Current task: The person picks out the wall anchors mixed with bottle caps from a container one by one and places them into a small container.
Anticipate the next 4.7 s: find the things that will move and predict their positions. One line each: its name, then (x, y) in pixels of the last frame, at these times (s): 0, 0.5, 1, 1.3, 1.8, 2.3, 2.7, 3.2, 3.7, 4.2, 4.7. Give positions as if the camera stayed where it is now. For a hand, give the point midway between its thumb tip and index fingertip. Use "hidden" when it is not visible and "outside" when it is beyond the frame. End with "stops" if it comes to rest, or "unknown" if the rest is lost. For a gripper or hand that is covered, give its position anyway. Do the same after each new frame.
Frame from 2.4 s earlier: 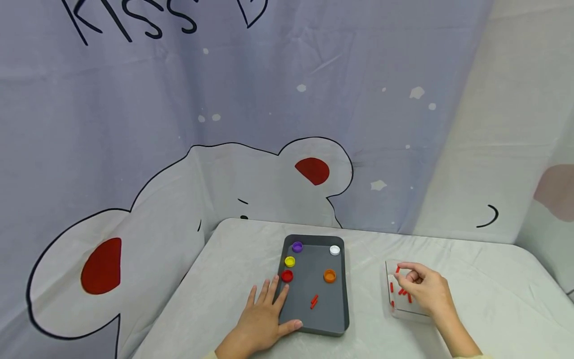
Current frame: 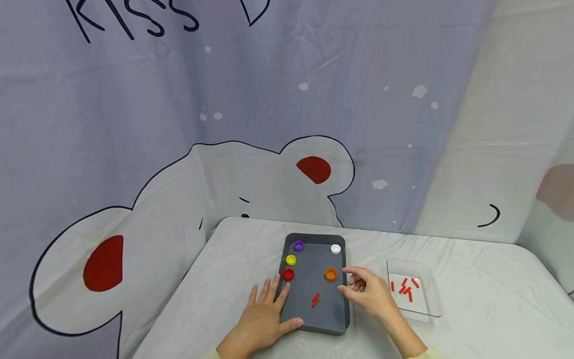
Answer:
red wall anchor: (314, 302) (314, 302) (314, 302) (314, 302) (314, 302) (314, 302) (314, 302) (315, 299) (317, 289) (327, 283) (343, 282)
right hand: (336, 278) (322, 283) (313, 292) (311, 298) (311, 303) (310, 305) (311, 304) (313, 301) (313, 291) (324, 284) (338, 282)

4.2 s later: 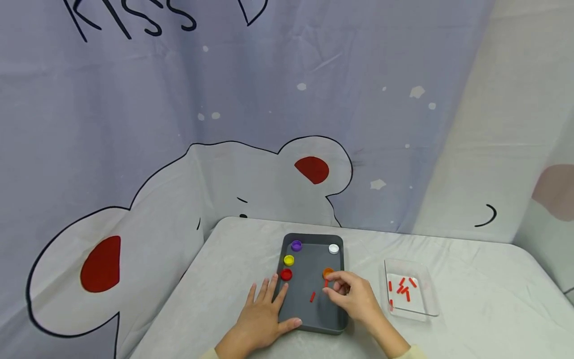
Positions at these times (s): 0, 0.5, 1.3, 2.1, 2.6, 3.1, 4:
red wall anchor: (325, 283) (341, 282) (377, 276) (407, 273) (418, 274) (413, 287) (413, 287)
right hand: (322, 284) (336, 282) (370, 276) (399, 274) (411, 274) (409, 270) (353, 271)

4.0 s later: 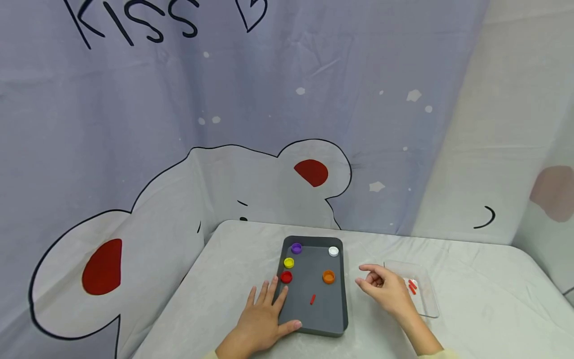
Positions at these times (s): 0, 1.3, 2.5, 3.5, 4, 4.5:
right hand: (353, 273) (313, 287) (309, 299) (308, 301) (312, 299) (317, 293)

